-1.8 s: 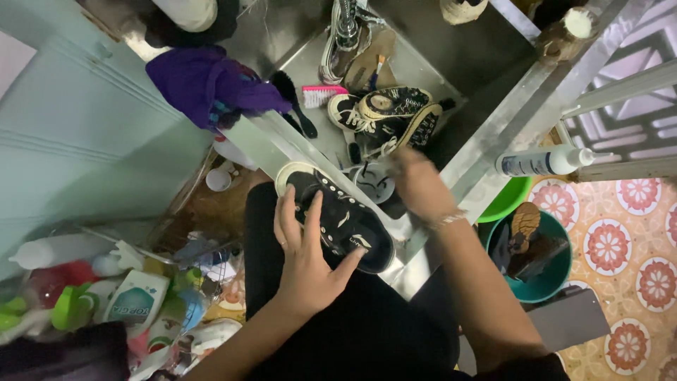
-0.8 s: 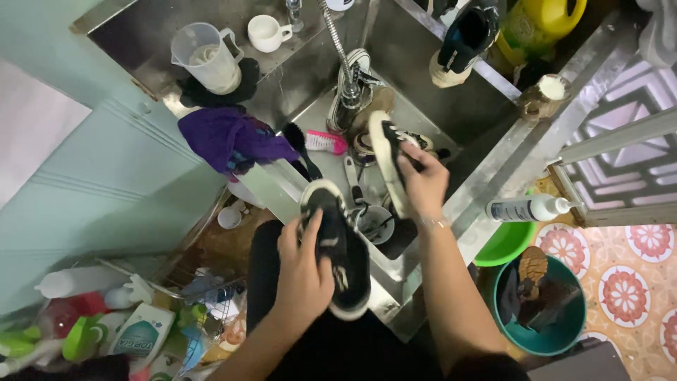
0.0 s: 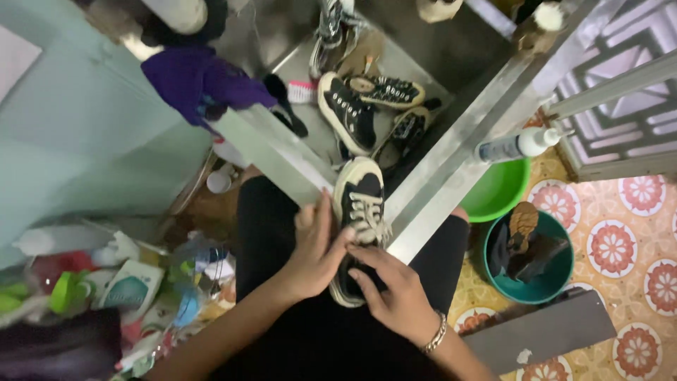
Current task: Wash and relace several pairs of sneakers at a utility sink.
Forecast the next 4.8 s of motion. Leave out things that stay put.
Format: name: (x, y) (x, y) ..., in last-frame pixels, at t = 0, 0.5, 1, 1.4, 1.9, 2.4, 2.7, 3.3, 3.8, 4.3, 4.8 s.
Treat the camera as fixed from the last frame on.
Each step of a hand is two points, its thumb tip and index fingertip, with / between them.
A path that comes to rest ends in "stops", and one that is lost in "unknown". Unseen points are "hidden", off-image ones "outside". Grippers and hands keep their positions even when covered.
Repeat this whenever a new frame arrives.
black canvas sneaker with cream sole: (359, 228) (346, 237) (347, 238) (349, 236) (347, 233) (347, 233) (343, 232) (344, 236) (344, 232) (347, 235) (342, 235)
off-white shoelace: (367, 217) (344, 220) (351, 235) (352, 226) (348, 225) (341, 226) (339, 221) (350, 237) (344, 229) (332, 229) (338, 229)
left hand: (348, 232)/(322, 191) (345, 243)/(338, 226) (349, 255)/(337, 244) (366, 254)/(368, 229) (287, 204)/(291, 205) (319, 230)/(307, 201) (335, 247)/(334, 235) (318, 246)/(329, 228) (326, 245)/(329, 236) (221, 230)/(228, 225) (324, 255)/(330, 235)
right hand: (354, 274)/(355, 249) (366, 225)/(364, 210) (387, 260)/(391, 247) (379, 255)/(384, 247) (401, 253)/(406, 254) (438, 260)/(442, 259) (358, 252)/(361, 238) (521, 264)/(476, 286) (351, 265)/(363, 233) (352, 262)/(356, 239) (341, 258)/(341, 247)

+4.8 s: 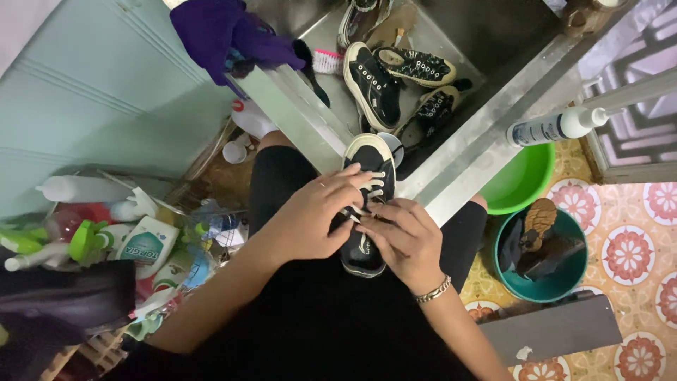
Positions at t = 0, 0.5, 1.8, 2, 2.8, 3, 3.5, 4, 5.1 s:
black canvas sneaker with cream sole: (367, 205) (374, 215) (371, 210) (368, 210) (371, 212) (374, 217) (377, 218) (379, 219) (371, 220)
off-white shoelace: (366, 197) (386, 219) (374, 204) (368, 209) (378, 207) (382, 207) (395, 205) (423, 221) (368, 201)
left hand: (347, 223)/(355, 204) (344, 226)/(368, 205) (298, 197)/(320, 207) (276, 219)/(298, 236) (368, 231)/(389, 191) (346, 219)/(377, 190) (355, 223)/(385, 184) (354, 221)/(379, 193) (346, 220)/(351, 206)
right hand: (363, 229)/(365, 217) (482, 263)/(456, 265) (400, 233)/(410, 205) (397, 235)/(398, 202) (379, 252)/(393, 216) (383, 262)/(409, 247) (462, 245)/(463, 187) (565, 256)/(552, 258) (404, 230)/(432, 212)

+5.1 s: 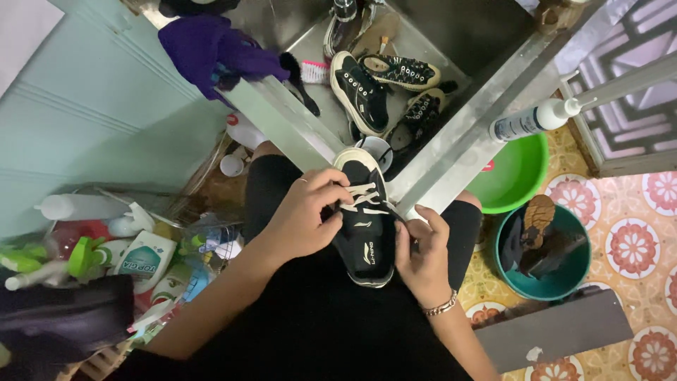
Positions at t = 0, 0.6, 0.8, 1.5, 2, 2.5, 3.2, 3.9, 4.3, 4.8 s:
black canvas sneaker with cream sole: (364, 217) (391, 234) (400, 241) (405, 229) (382, 229) (374, 231) (385, 233) (384, 231) (431, 261) (559, 302)
off-white shoelace: (360, 198) (389, 231) (407, 246) (354, 241) (307, 203) (335, 205) (399, 208) (402, 216) (334, 188) (318, 186)
left hand: (339, 217)/(343, 204) (354, 289)/(338, 260) (364, 318)/(381, 289) (240, 245)/(263, 278) (217, 179)/(210, 172) (384, 247)/(370, 178) (369, 231)/(386, 176) (379, 195)/(369, 192) (204, 80)/(205, 72) (93, 97)/(97, 96)
right hand: (399, 227)/(424, 207) (447, 226)/(484, 201) (459, 224)/(505, 203) (464, 222)/(501, 208) (422, 231)/(428, 208) (385, 237)/(379, 217) (509, 231)/(498, 184) (400, 255)/(416, 241) (477, 296)/(463, 243) (585, 341)/(581, 323)

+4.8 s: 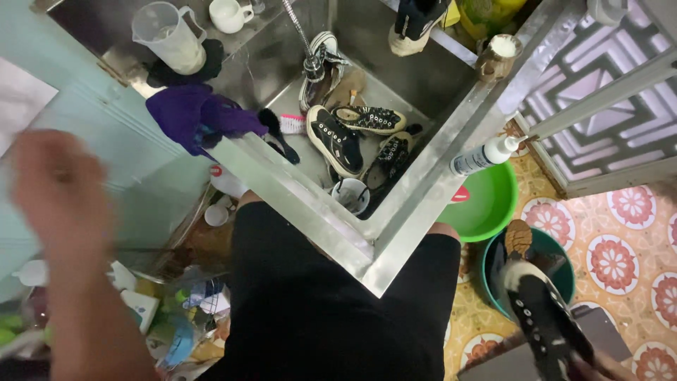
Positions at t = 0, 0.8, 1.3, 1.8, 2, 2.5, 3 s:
black canvas sneaker with cream sole: (545, 321) (359, 146) (359, 146) (359, 146) (359, 146) (359, 146) (362, 140)
off-white shoelace: (288, 228) (249, 226) (412, 248) (354, 236) (340, 254) (339, 170) (339, 182)
left hand: (79, 168)/(83, 167) (182, 196)/(188, 192) (368, 295)/(370, 237) (347, 238)/(359, 244) (344, 231)/(350, 227) (284, 158)/(280, 158) (287, 159)/(283, 159)
right hand: (575, 358)/(568, 340) (331, 271)/(327, 272) (460, 249)/(430, 277) (379, 245)/(374, 216) (376, 241)/(352, 245) (353, 181)/(358, 183) (353, 164)/(366, 161)

